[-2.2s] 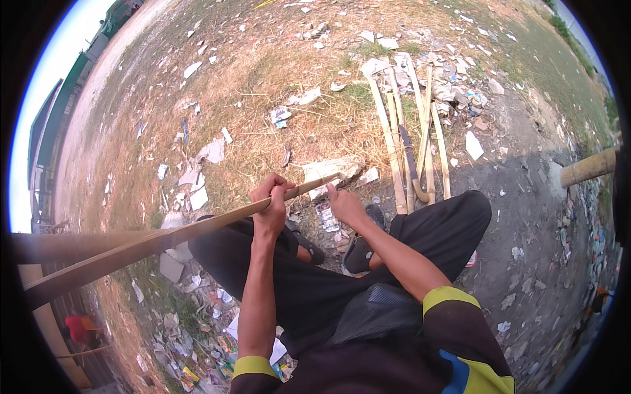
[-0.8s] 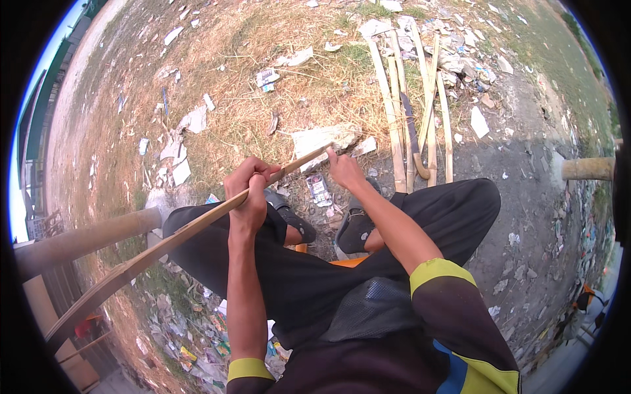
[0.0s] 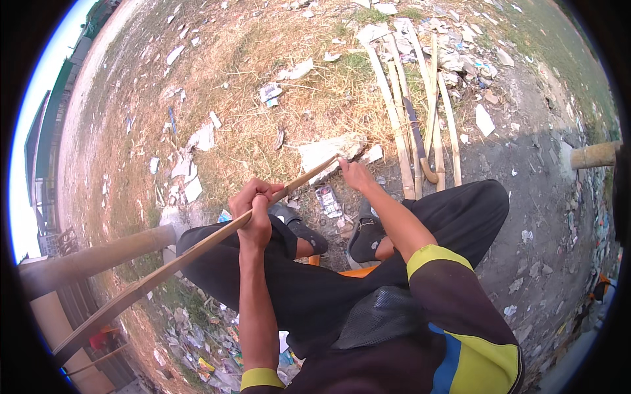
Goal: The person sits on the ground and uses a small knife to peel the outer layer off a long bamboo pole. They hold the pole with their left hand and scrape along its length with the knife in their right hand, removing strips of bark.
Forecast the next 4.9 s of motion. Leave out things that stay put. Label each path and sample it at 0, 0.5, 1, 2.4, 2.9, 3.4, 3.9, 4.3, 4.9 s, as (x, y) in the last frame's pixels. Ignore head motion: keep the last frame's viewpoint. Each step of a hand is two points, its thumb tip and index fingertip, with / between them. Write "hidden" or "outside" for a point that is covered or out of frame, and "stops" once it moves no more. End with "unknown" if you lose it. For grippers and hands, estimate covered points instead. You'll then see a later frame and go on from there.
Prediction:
long split bamboo strip: (192, 253) (186, 260) (178, 252) (174, 241) (164, 232) (179, 238) (174, 248) (182, 232) (184, 237)
small green-handled knife: (340, 158) (338, 151) (311, 171) (333, 165) (361, 158) (333, 159) (344, 157) (316, 163) (330, 163)
left hand: (257, 195)/(268, 199) (259, 199)/(269, 201) (267, 195)/(275, 197) (254, 185)/(265, 189) (247, 182)/(259, 186) (256, 186)/(267, 191) (254, 192)/(265, 193) (252, 184)/(264, 188) (260, 184)/(272, 189)
right hand: (339, 158)/(348, 175) (337, 153)/(350, 157) (316, 175)/(332, 197) (330, 166)/(344, 185) (363, 161)/(370, 174) (337, 157)/(348, 174) (347, 157)/(358, 168) (324, 159)/(338, 184) (334, 164)/(344, 186)

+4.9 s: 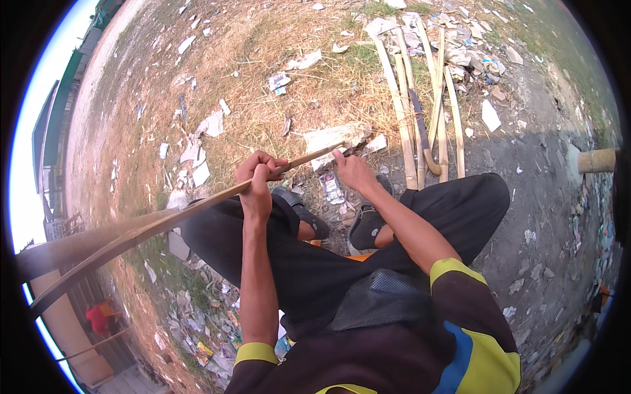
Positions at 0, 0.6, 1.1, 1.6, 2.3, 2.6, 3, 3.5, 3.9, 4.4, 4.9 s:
long split bamboo strip: (187, 212) (191, 223) (191, 211) (168, 216) (189, 204) (190, 203) (193, 211) (183, 205) stops
small green-handled knife: (333, 151) (350, 154) (336, 149) (331, 145) (338, 151) (353, 143) (337, 151) (363, 142) (338, 143) (323, 152) (330, 150)
right hand: (337, 152)/(347, 174) (353, 152)/(361, 166) (336, 148)/(346, 170) (337, 148)/(349, 164) (347, 160)/(355, 177) (356, 148)/(362, 166) (339, 151)/(349, 172) (365, 150)/(370, 169) (340, 146)/(348, 169) (325, 151)/(338, 173) (336, 152)/(346, 171)

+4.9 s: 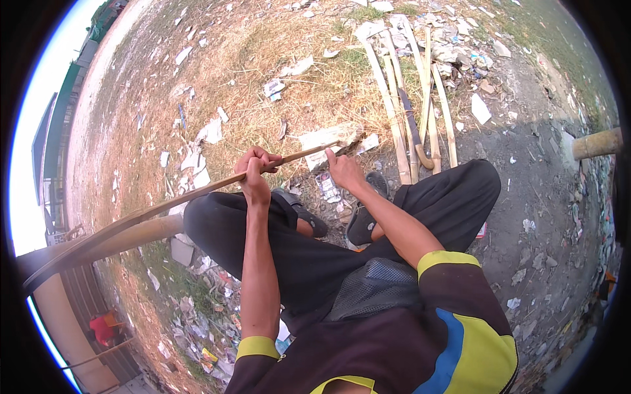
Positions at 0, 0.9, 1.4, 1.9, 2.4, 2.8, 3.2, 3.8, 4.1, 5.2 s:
long split bamboo strip: (184, 198) (195, 198) (193, 199) (194, 210) (181, 194) (184, 202) (188, 202) (196, 208) (193, 214) (191, 200)
small green-handled knife: (325, 149) (337, 146) (341, 143) (311, 157) (314, 149) (321, 152) (313, 155) (309, 159) (316, 160) (338, 153)
left hand: (257, 157)/(268, 163) (257, 160)/(267, 166) (257, 161)/(266, 166) (264, 166)/(272, 170) (257, 160)/(267, 166) (264, 160)/(274, 167) (260, 160)/(271, 166) (264, 164)/(274, 168) (273, 165)/(277, 171) (276, 159)/(280, 167)
right hand: (331, 149)/(341, 168) (341, 148)/(350, 166) (346, 147)/(355, 162) (319, 155)/(333, 180) (318, 151)/(332, 171) (325, 154)/(339, 172) (318, 155)/(328, 176) (317, 160)/(331, 184) (323, 160)/(337, 184) (338, 155)/(349, 175)

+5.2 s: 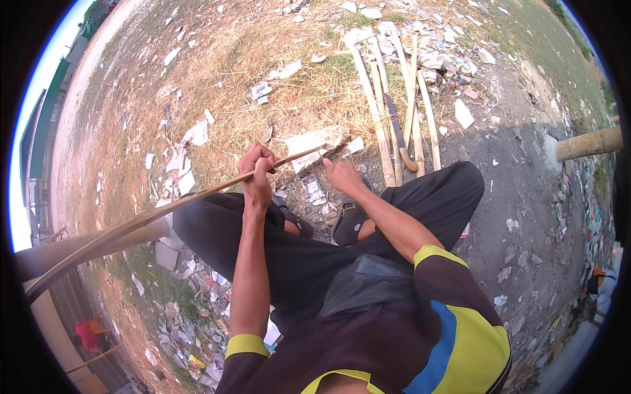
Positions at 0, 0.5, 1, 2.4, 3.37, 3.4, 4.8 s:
long split bamboo strip: (180, 202) (180, 206) (174, 207) (180, 218) (176, 215) (177, 215) (184, 216)
small green-handled knife: (322, 158) (313, 155) (315, 155) (298, 163) (301, 169) (306, 163) (293, 166)
left hand: (264, 162)/(268, 169) (259, 164)/(264, 169) (258, 161)/(265, 168) (262, 171)/(261, 172) (257, 172)/(260, 175) (258, 171)/(260, 174) (253, 166)/(261, 170)
right hand: (322, 159)/(333, 179) (315, 157)/(326, 178) (312, 154)/(324, 173) (307, 166)/(317, 182) (309, 162)/(317, 178) (310, 162)/(319, 178) (301, 166)/(309, 183)

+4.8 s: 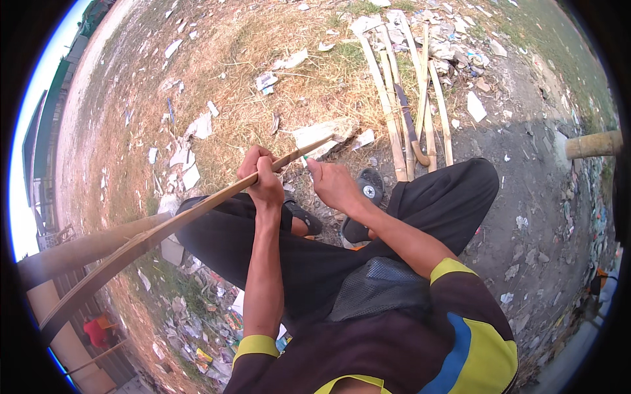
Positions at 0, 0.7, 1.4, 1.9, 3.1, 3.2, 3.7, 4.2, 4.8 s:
long split bamboo strip: (189, 215) (190, 219) (173, 210) (154, 237) (183, 217) (174, 206) (161, 205) (170, 206) (154, 200)
small green-handled knife: (306, 159) (322, 154) (316, 146) (310, 152) (312, 157) (309, 155) (304, 157) (299, 160) (329, 146)
right hand: (315, 159)/(323, 177) (330, 151)/(335, 168) (324, 150)/(328, 167) (318, 152)/(329, 171) (316, 159)/(326, 176) (315, 156)/(326, 174) (352, 150)/(360, 163) (302, 161)/(314, 183) (337, 148)/(346, 163)

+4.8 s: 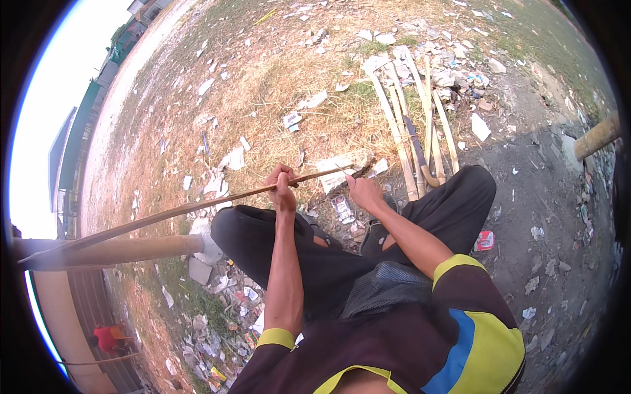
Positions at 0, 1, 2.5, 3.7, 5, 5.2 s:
long split bamboo strip: (195, 206) (217, 203) (218, 193) (249, 116) (214, 222) (216, 222)
small green-handled knife: (345, 173) (340, 175) (356, 176) (351, 161) (334, 176) (340, 175)
left hand: (284, 173)/(292, 176) (289, 171)/(297, 174) (281, 168)/(291, 171) (290, 127)/(286, 128) (300, 178)/(292, 188) (299, 180)/(292, 189)
right hand: (351, 174)/(361, 188) (344, 175)/(354, 192) (355, 178)/(363, 192) (352, 167)/(355, 174) (338, 184)/(344, 184) (344, 183)/(348, 183)

